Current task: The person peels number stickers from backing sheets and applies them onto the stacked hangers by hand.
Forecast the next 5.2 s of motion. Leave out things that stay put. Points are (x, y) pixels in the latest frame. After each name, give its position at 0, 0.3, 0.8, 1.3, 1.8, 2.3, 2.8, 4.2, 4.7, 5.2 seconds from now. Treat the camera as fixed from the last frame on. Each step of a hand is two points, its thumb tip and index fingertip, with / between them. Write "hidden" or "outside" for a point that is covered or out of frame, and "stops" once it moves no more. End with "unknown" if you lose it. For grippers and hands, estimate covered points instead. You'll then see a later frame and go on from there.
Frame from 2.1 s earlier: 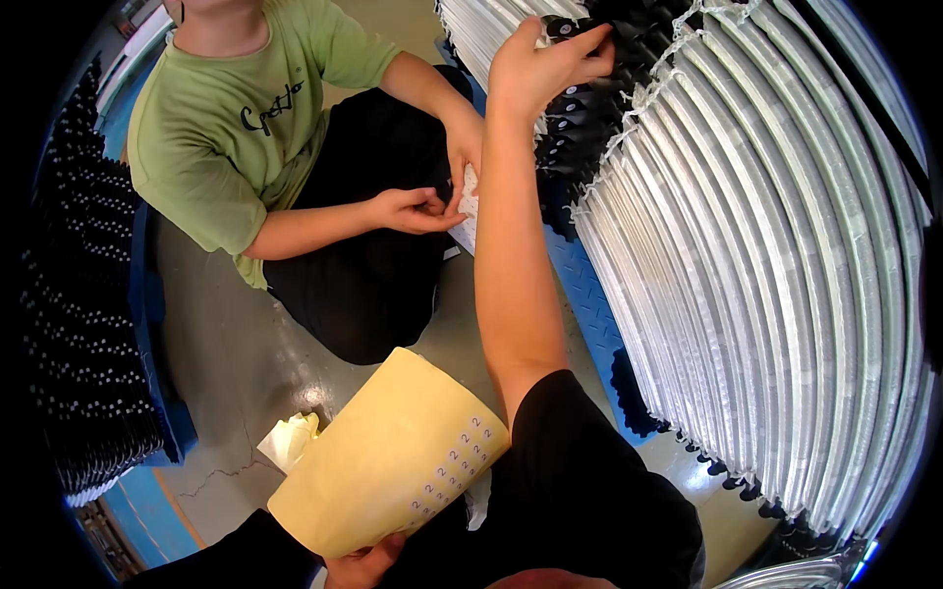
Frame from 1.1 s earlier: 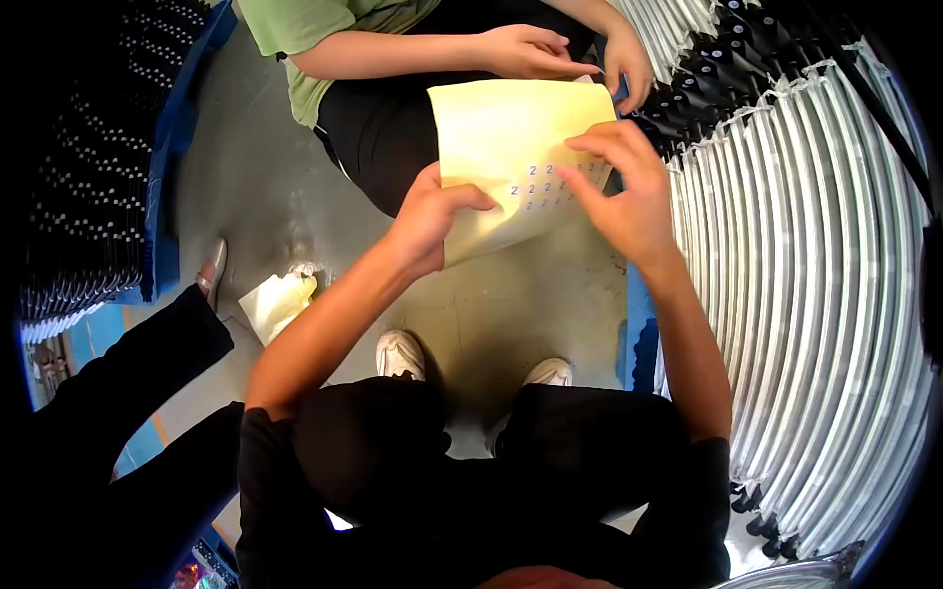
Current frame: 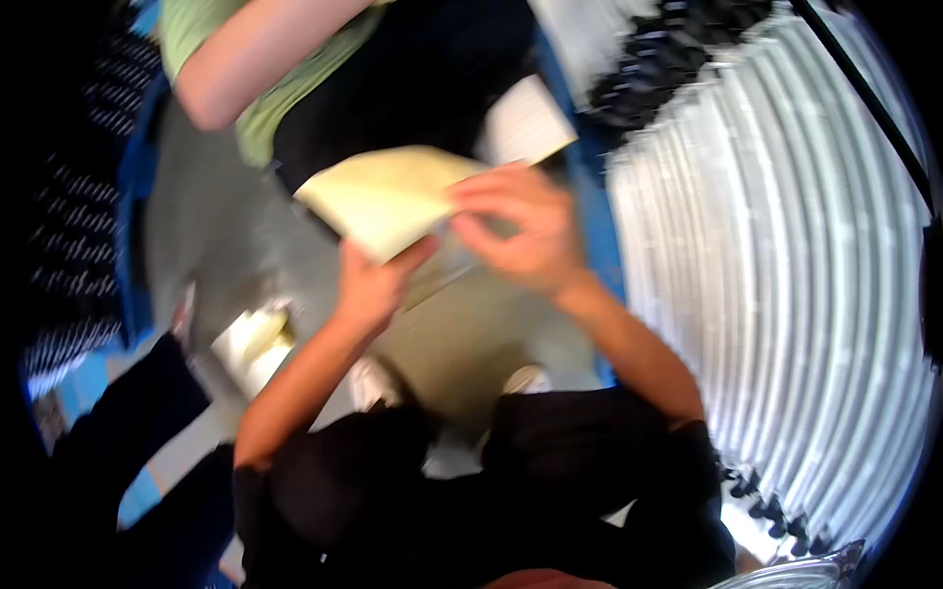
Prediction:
yellow backing sheet with number 2 stickers: (395, 199) (409, 188) (505, 255) (468, 317) (462, 316) (445, 301) (448, 296) (621, 224) stops
white sticker sheet with small printed numbers: hidden hidden hidden (435, 364) (448, 364) (460, 365) (478, 351) hidden (489, 344) (489, 344)
small round number sticker: hidden (456, 208) (518, 152) (518, 149) (497, 158) (494, 162) (484, 166) outside hidden hidden
left hand: (434, 245)/(426, 208) (430, 242)/(421, 201) (465, 294)/(470, 260) (449, 318)/(450, 286) (432, 312)/(417, 298) (411, 304)/(400, 303) (419, 319)/(405, 310) outside outside outside
right hand: (463, 221)/(461, 205) (470, 217)/(465, 205) (525, 155)/(523, 151) (523, 154)/(518, 146) (507, 158)/(501, 159) (502, 165)/(499, 163) (491, 168)/(487, 161) (397, 463)/(436, 437) (398, 285)/(443, 250) (475, 204)/(503, 164)

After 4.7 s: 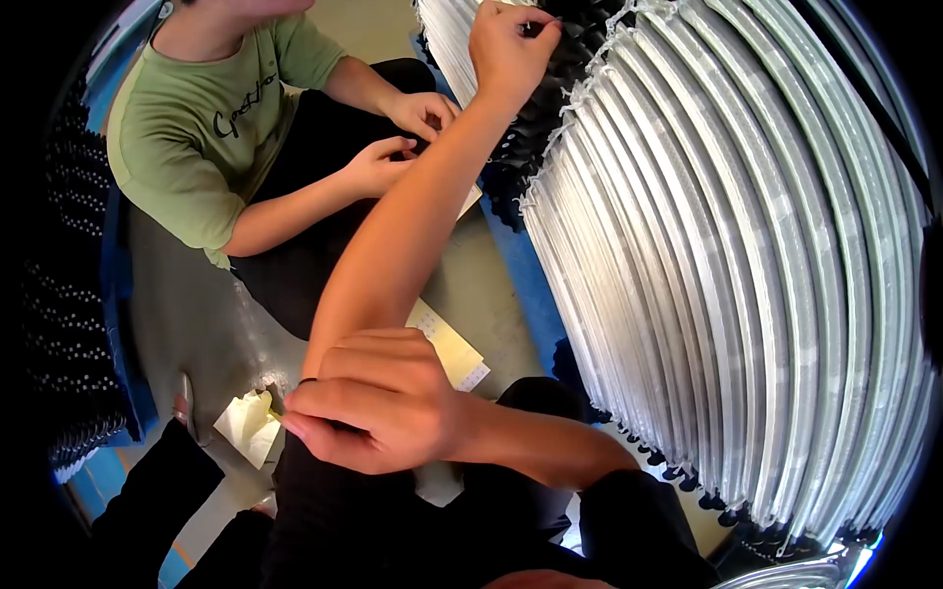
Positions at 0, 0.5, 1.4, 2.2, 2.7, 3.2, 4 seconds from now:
yellow backing sheet with number 2 stickers: (439, 339) (439, 339) (439, 339) (416, 343) (417, 345) (401, 349) (379, 357)
left hand: (559, 24)/(549, 17) (564, 19)/(552, 16) (552, 9)/(531, 6) (410, 346)/(404, 315) (421, 335)/(426, 302) (408, 354)/(410, 323) (406, 334)/(394, 315)
right hand: (296, 413)/(301, 403) (326, 361)/(327, 344) (324, 375)/(320, 353) (310, 504)/(312, 488) (306, 468)/(315, 451) (436, 312)/(447, 297) (423, 322)/(420, 310)

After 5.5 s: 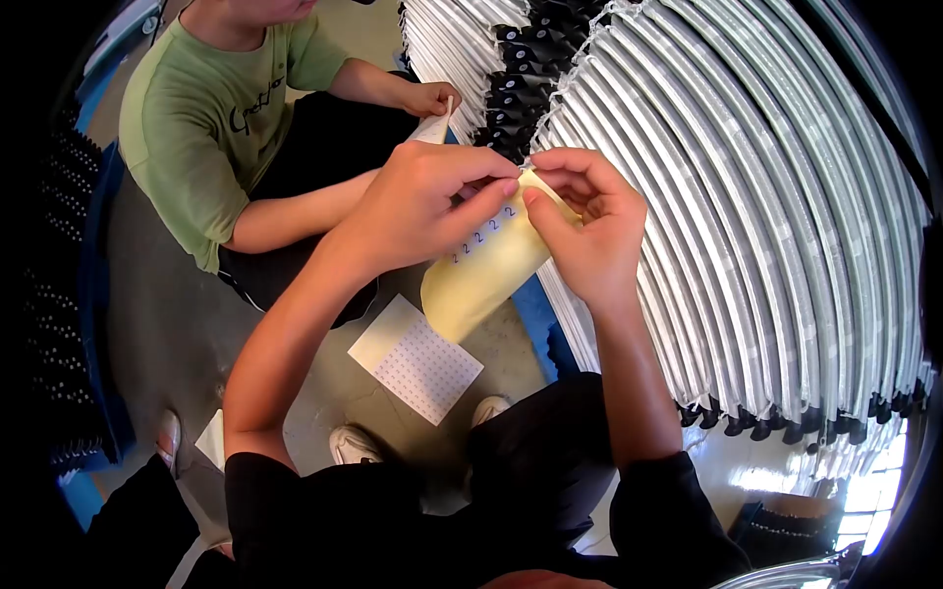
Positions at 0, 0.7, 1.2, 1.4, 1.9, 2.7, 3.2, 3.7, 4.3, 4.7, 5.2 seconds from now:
yellow backing sheet with number 2 stickers: (486, 262) (476, 242) (463, 235) (457, 232) (435, 242) (473, 206) (491, 201) (490, 173) (497, 152) (493, 152) (489, 158)
small round number sticker: hidden hidden hidden hidden hidden (511, 145) (519, 145) (542, 35) hidden hidden hidden
left hand: (506, 189)/(511, 178) (481, 184)/(496, 169) (474, 178)/(479, 163) (464, 160)/(471, 148) (457, 174)/(479, 150) (500, 153)/(500, 149) (508, 152)/(504, 151) (541, 45)/(530, 46) (562, 13)/(548, 14) (553, 12)/(546, 14) (553, 12)/(526, 12)
right hand: (528, 193)/(535, 160) (514, 184)/(521, 153) (504, 175)/(510, 150) (506, 171)/(504, 151) (498, 160)/(489, 162) (516, 155)/(520, 152) (525, 154)/(527, 148) (532, 146)/(531, 137) (526, 136)/(526, 126) (522, 135)/(522, 125) (516, 136)/(516, 127)

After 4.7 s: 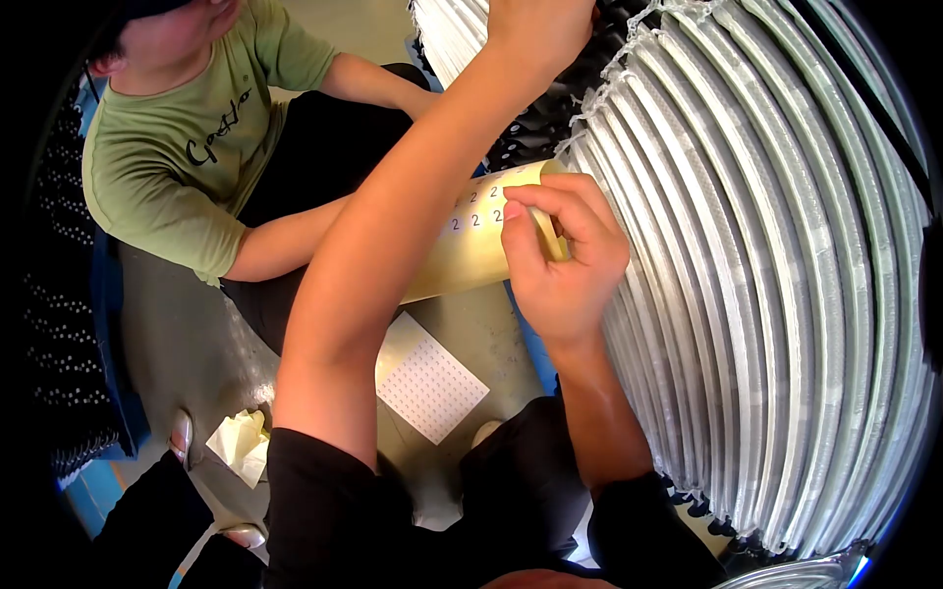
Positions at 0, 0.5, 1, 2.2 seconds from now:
yellow backing sheet with number 2 stickers: (471, 236) (466, 244) (432, 224) (381, 301)
left hand: (578, 1)/(568, 3) (577, 0)/(538, 1) (426, 196)/(424, 152) (396, 228)/(400, 217)
right hand: (516, 207)/(516, 194) (506, 210)/(506, 197) (487, 228)/(545, 137) (461, 239)/(447, 223)

